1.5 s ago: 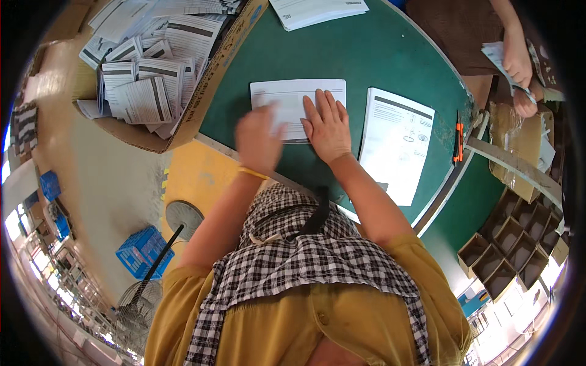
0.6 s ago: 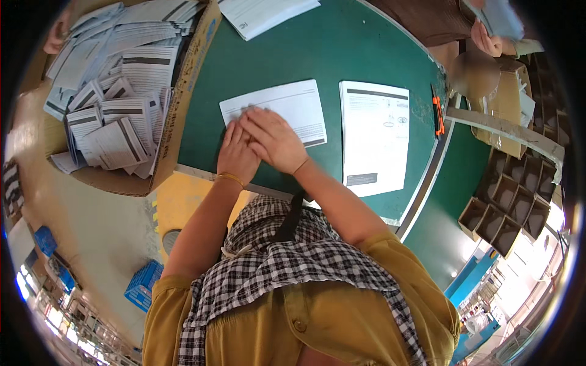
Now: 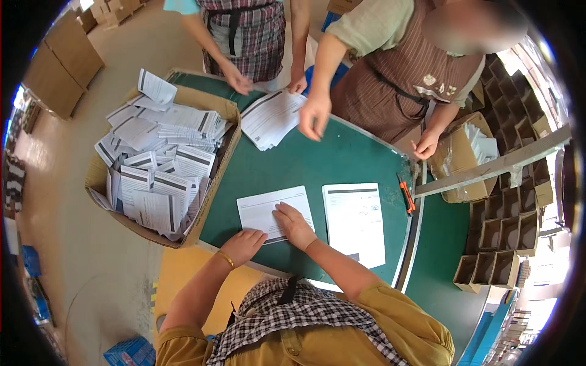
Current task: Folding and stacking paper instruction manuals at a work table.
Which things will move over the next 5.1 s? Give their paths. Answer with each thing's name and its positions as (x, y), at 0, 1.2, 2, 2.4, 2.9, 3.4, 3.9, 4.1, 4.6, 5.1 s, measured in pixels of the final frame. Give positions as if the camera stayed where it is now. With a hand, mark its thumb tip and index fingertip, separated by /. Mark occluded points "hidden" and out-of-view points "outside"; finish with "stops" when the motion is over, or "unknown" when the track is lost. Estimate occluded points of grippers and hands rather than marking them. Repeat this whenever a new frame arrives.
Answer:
bundle of printed instruction sheets: (274, 214) (277, 209) (271, 216) (266, 214) (266, 213) (266, 214) (266, 214) (265, 218) (262, 219) (273, 211)
left hand: (258, 247)/(265, 236) (267, 228)/(267, 214) (261, 240)/(264, 230) (256, 219)/(246, 223) (254, 214)/(244, 220) (273, 219)/(275, 202) (280, 217)/(275, 202) (280, 221)/(275, 205) (281, 223)/(276, 206) (268, 220)/(267, 200)
right hand: (282, 226)/(277, 211) (298, 217)/(291, 207) (296, 227)/(294, 214) (286, 203)/(294, 206) (289, 202)/(285, 186) (283, 207)/(284, 191) (268, 200)/(268, 183) (270, 203)/(271, 188) (268, 203)/(266, 186) (276, 184)/(275, 164)

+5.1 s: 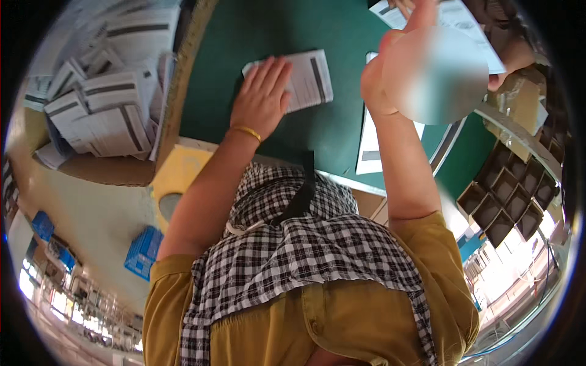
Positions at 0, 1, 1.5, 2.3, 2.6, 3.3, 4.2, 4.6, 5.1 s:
bundle of printed instruction sheets: (293, 81) (294, 88) (295, 84) (287, 111) (297, 121) (348, 267) stops
printed instruction sheet: hidden hidden hidden (287, 111) (289, 109) (345, 159) (374, 231) (371, 231) (363, 183)
left hand: (287, 96)/(289, 68) (271, 126)/(248, 98) (278, 147)/(277, 147) (281, 169)/(289, 146) (284, 163)/(280, 153) (322, 172)/(316, 161) (331, 212)/(338, 215) (387, 213)/(378, 198) (315, 185)/(305, 171)
right hand: (315, 56)/(316, 23) (319, 87)/(319, 76) (335, 80)/(338, 66) (361, 174)/(355, 164) (363, 171)/(357, 162) (371, 160)/(351, 147) (423, 212)/(410, 218) (408, 216)/(400, 217) (421, 135)/(413, 129)

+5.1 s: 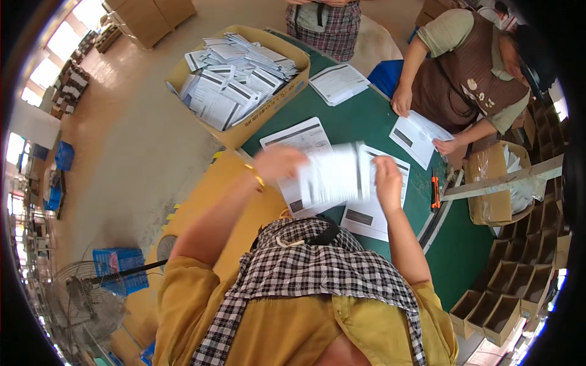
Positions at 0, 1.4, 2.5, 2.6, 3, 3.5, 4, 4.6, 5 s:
printed instruction sheet: (333, 176) (251, 94) (251, 94) (251, 94) (251, 94) (251, 94) (251, 94) hidden hidden
printed instruction sheet: hidden (312, 179) (327, 174) (326, 174) (338, 182) (342, 209) (334, 203) (245, 104) (245, 104)
left hand: (303, 164)/(300, 166) (305, 182)/(304, 180) (286, 168)/(287, 166) (289, 163)/(293, 157) (314, 182)/(318, 174) (304, 190)/(310, 191) (345, 186)/(340, 185) (256, 127)/(252, 121) (322, 204)/(318, 197)
right hand: (377, 160)/(375, 163) (347, 187)/(342, 187) (352, 172)/(350, 168) (358, 168)/(355, 164) (364, 184)/(360, 181) (379, 199)/(369, 195) (365, 181)/(365, 182) (370, 196)/(375, 192) (358, 185)/(355, 179)

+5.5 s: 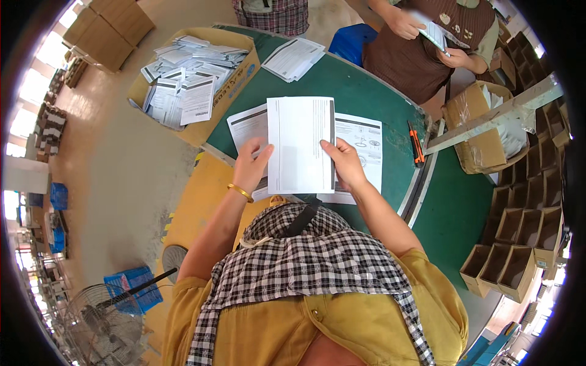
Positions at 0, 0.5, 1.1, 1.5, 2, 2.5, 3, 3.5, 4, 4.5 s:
printed instruction sheet: (300, 145) (300, 157) (287, 179) (292, 162) (200, 101) stops
printed instruction sheet: hidden hidden hidden (231, 131) (231, 131) (264, 143) (289, 163) (277, 146) (284, 146) (275, 175)
left hand: (269, 147)/(268, 147) (275, 153)/(283, 148) (291, 144)/(297, 142) (280, 156)/(278, 158) (214, 129)/(209, 117) (272, 188)/(271, 183) (284, 173)/(275, 178) (257, 155)/(259, 151) (262, 151)/(265, 145) (253, 146)/(258, 147)
right hand: (323, 143)/(317, 143) (337, 150)/(330, 151) (320, 156)/(310, 153) (325, 132)/(330, 139) (323, 170)/(325, 163) (323, 181)/(323, 170) (320, 177)/(319, 175) (307, 148)/(304, 149) (325, 140)/(319, 135) (326, 158)/(317, 159)

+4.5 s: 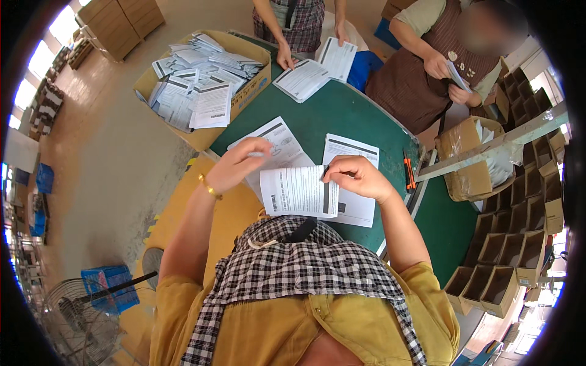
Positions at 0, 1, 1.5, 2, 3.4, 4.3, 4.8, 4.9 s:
printed instruction sheet: (299, 191) (207, 82) (185, 82) (185, 82) (185, 82) (185, 82) hidden hidden
printed instruction sheet: (279, 148) (279, 148) (277, 159) (282, 171) (297, 196) (294, 165) (188, 99) (188, 99)
left hand: (267, 160)/(271, 161) (190, 99)/(186, 100) (290, 203)/(290, 186) (278, 190)/(270, 189) (259, 178)/(268, 179) (277, 156)/(276, 159) (252, 171)/(252, 159) (275, 201)/(276, 187)
right hand: (335, 179)/(327, 180) (337, 165)/(339, 168) (306, 189)/(301, 184) (318, 191)/(319, 177) (338, 177)/(325, 178) (319, 140)/(326, 146) (304, 200)/(298, 182) (304, 197)/(298, 185)

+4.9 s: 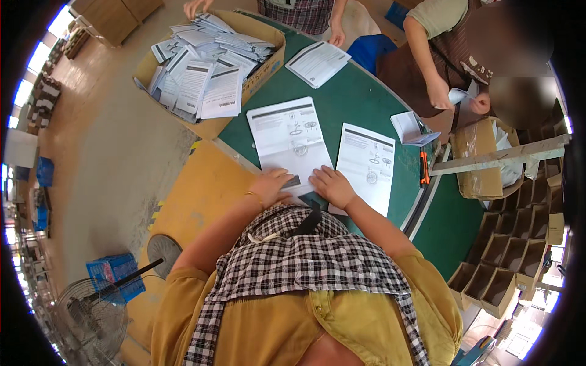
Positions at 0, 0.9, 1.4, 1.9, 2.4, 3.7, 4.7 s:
printed instruction sheet: (289, 146) (310, 161) (314, 167) (318, 185) (309, 181) (208, 88) (208, 88)
printed instruction sheet: hidden hidden hidden (282, 128) (282, 128) (293, 147) (308, 157)
left hand: (289, 194)/(289, 178) (284, 156)/(289, 158) (282, 167)/(285, 160) (269, 163)/(279, 163) (320, 158)/(316, 155) (291, 177)/(292, 170) (288, 159)/(291, 161)
right hand: (318, 189)/(312, 176) (328, 160)/(320, 161) (336, 158)/(331, 158) (351, 166)/(340, 168) (336, 157)/(334, 151) (323, 190)/(317, 179) (345, 163)/(345, 155)

